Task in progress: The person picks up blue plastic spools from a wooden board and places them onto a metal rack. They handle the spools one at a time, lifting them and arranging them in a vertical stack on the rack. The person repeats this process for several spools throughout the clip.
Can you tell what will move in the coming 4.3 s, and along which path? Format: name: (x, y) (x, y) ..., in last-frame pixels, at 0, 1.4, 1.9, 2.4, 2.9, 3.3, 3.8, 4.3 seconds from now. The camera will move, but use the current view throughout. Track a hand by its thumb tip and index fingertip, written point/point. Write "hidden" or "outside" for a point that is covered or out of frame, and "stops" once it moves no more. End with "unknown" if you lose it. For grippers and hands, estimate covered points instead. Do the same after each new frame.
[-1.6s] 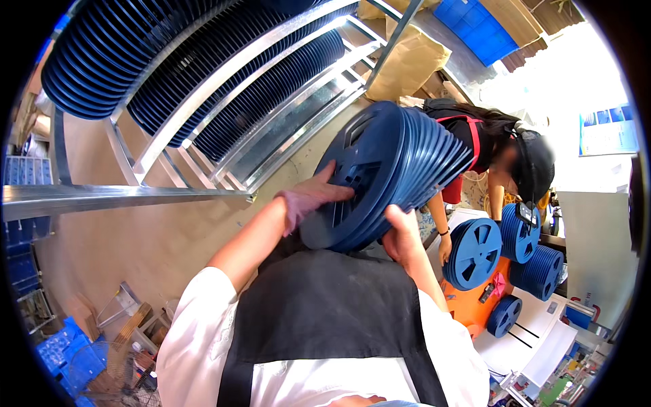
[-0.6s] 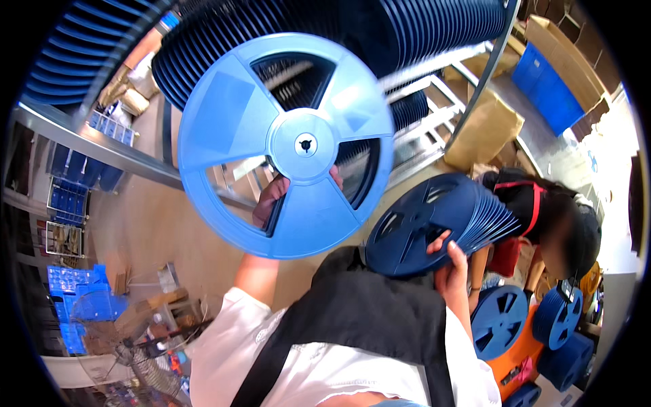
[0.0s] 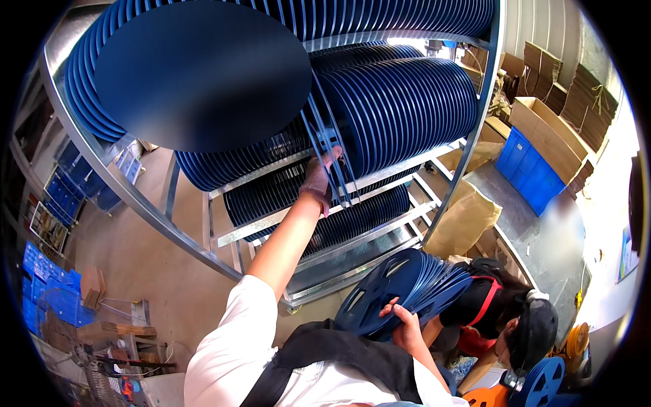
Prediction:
stack of blue plastic spools: (399, 293) (384, 277) (401, 312) (419, 310) (404, 290) (410, 335) (417, 343) (428, 335)
small bunch of blue spools: hidden (365, 273) (322, 266) (313, 262) (378, 288) (333, 268) (342, 280) (334, 268)
left hand: (335, 148)/(336, 146) (357, 300)/(345, 260) (309, 276)/(338, 282) (311, 274)/(336, 279) (373, 302)/(387, 293) (316, 273)/(348, 287) (325, 287)/(354, 300) (332, 281)/(350, 290)
right hand: (396, 307)/(393, 301) (417, 317)/(404, 303) (436, 321)/(427, 318) (461, 360)/(444, 355) (360, 325)/(360, 317) (424, 317)/(419, 319) (454, 380)/(438, 376) (462, 388)/(443, 381)

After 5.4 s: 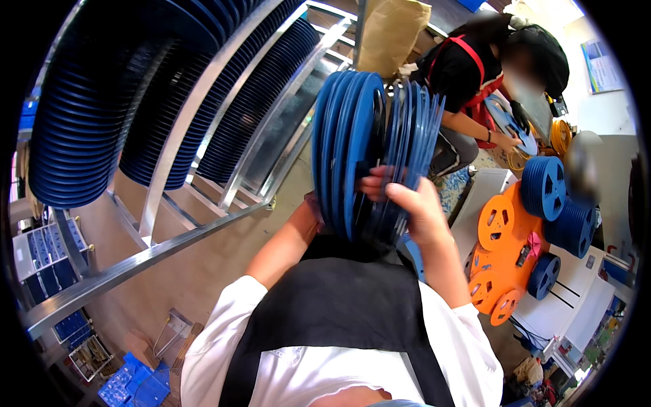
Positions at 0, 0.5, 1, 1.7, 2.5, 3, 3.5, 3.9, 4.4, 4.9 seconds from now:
stack of blue plastic spools: (409, 155) (415, 182) (364, 151) (377, 140) (367, 127) (369, 116) (366, 134) (392, 141) (432, 156) (437, 152)
small bunch of blue spools: (348, 153) (236, 185) (113, 202) (150, 25) (156, 20) hidden hidden hidden hidden hidden
small bunch of blue spools: hidden hidden hidden hidden hidden hidden hidden (302, 146) (276, 153) (250, 150)
left hand: (359, 180)/(371, 165) (240, 223)/(276, 171) (144, 204)/(143, 171) (173, 25)/(146, 29) (155, 55)/(145, 66) (240, 172)/(229, 147) (296, 164)/(271, 136) (314, 174)/(331, 155) (251, 181)/(305, 160) (250, 169)/(283, 152)
right hand: (391, 184)/(378, 171) (421, 157)/(415, 161) (371, 149)/(365, 150) (381, 155)/(376, 153) (381, 128)/(375, 126) (467, 162)/(446, 133) (454, 178)/(438, 149) (415, 173)/(399, 151) (497, 207)/(484, 178) (503, 217)/(496, 187)

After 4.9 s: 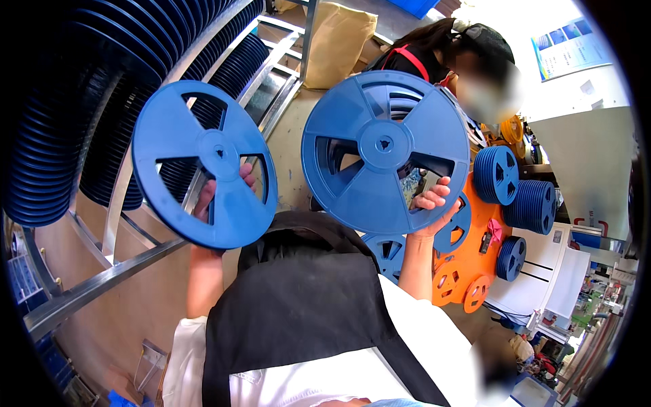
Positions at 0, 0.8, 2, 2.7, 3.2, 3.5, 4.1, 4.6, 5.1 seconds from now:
stack of blue plastic spools: (386, 151) (358, 129) (375, 134) (287, 126) (366, 141) (358, 159) (342, 148) (344, 143) (336, 151)
small bunch of blue spools: (206, 163) (268, 146) (188, 185) (246, 150) (202, 180) (160, 209) (61, 228) (86, 97) (98, 72)
left hand: (208, 181)/(238, 163) (294, 169)/(305, 151) (189, 211)/(219, 174) (308, 182)/(320, 165) (218, 208)/(243, 166) (180, 240)/(205, 182) (90, 214)/(90, 169) (117, 96)/(108, 88) (104, 74)/(92, 84)
right hand: (458, 203)/(447, 177) (361, 180)/(354, 158) (447, 191)/(433, 168) (289, 221)/(289, 190) (393, 137)/(378, 133) (362, 136)/(355, 141) (351, 137)/(349, 143) (352, 144)/(351, 149) (345, 148)/(345, 155)

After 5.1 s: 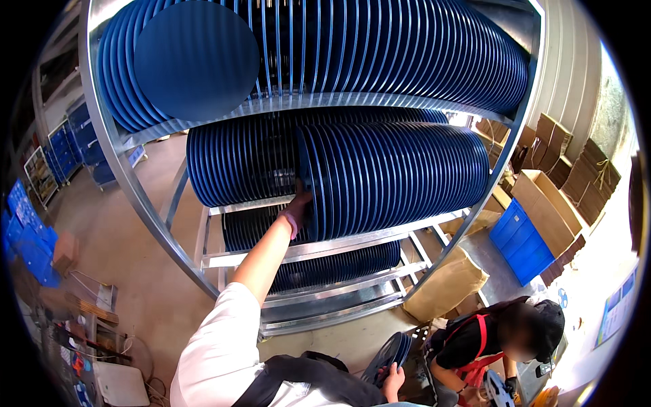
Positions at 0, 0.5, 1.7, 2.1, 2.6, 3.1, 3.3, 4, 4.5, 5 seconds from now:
stack of blue plastic spools: (388, 359) (402, 328) (415, 367) (427, 371) (419, 363) (416, 344) (377, 329) (364, 314) (243, 291) (290, 187)
small bunch of blue spools: (317, 183) (331, 187) hidden hidden hidden hidden hidden hidden hidden hidden
blue plastic spool: hidden hidden (337, 314) (343, 314) (328, 310) (368, 326) (366, 323) (361, 316) (239, 293) (274, 189)
left hand: (319, 189)/(303, 177) (293, 248)/(287, 230) (321, 318)/(350, 327) (319, 314)/(350, 326) (303, 311)/(334, 320) (361, 346)/(372, 339) (371, 349)/(386, 348) (344, 321)/(373, 338) (248, 328)/(274, 296) (298, 201)/(298, 199)
right hand: (395, 361)/(390, 366) (442, 362)/(428, 350) (433, 381)/(417, 375) outside/(444, 394) outside/(439, 395) (421, 378)/(409, 365) (336, 361)/(356, 342) (422, 372)/(423, 358) (375, 334)/(367, 319) (389, 341)/(382, 334)

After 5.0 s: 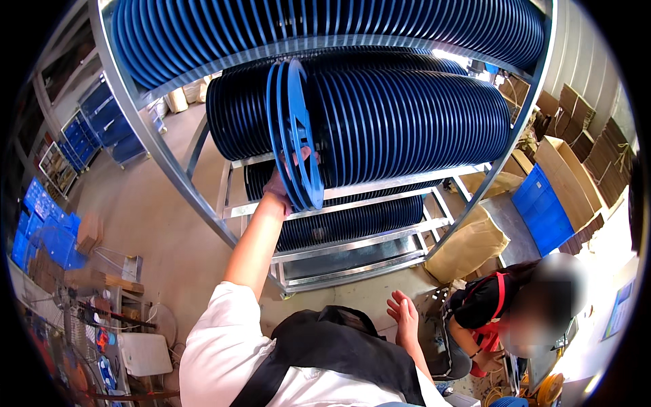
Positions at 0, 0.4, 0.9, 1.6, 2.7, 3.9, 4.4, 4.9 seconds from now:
stack of blue plastic spools: (301, 134) (319, 129) (315, 133) hidden hidden hidden hidden hidden
blue plastic spool: (285, 137) (306, 129) (302, 134) hidden hidden hidden hidden hidden
second stack of blue spools: outside outside outside outside outside outside outside (380, 365)
left hand: (309, 146)/(311, 146) (315, 130)/(318, 135) (293, 143)/(297, 141) (367, 288)/(376, 288) (307, 340)/(314, 339) (303, 335)/(305, 332) (323, 334)/(328, 332) (332, 304)/(339, 302)
right hand: (404, 298)/(397, 291) (416, 300)/(410, 294) (411, 306)/(406, 301) (336, 357)/(338, 358) (300, 392)/(307, 398) (314, 387)/(315, 394) outside outside

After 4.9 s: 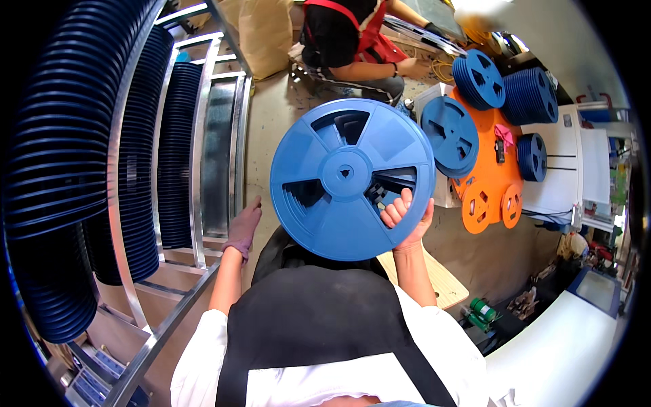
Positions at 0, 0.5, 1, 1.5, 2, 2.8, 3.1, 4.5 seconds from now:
second stack of blue spools: (352, 178) (335, 169) (341, 160) (362, 174) (383, 163) (393, 155) (378, 163) (403, 174)
small bunch of blue spools: hidden hidden (315, 173) (244, 165) (247, 156) (237, 161) (340, 171) (267, 136)
left hand: (258, 209)/(258, 198) (242, 199)/(233, 182) (316, 192)/(296, 180) (220, 186)/(263, 174) (222, 171)/(269, 158) (246, 171)/(273, 171) (332, 189)/(314, 156) (245, 150)/(295, 140)
right hand: (435, 198)/(411, 206) (423, 172)/(398, 185) (356, 193)/(337, 197) (405, 177)/(387, 185) (454, 188)/(432, 194) (474, 193)/(451, 196) (386, 179)/(363, 185) (470, 210)/(447, 212)

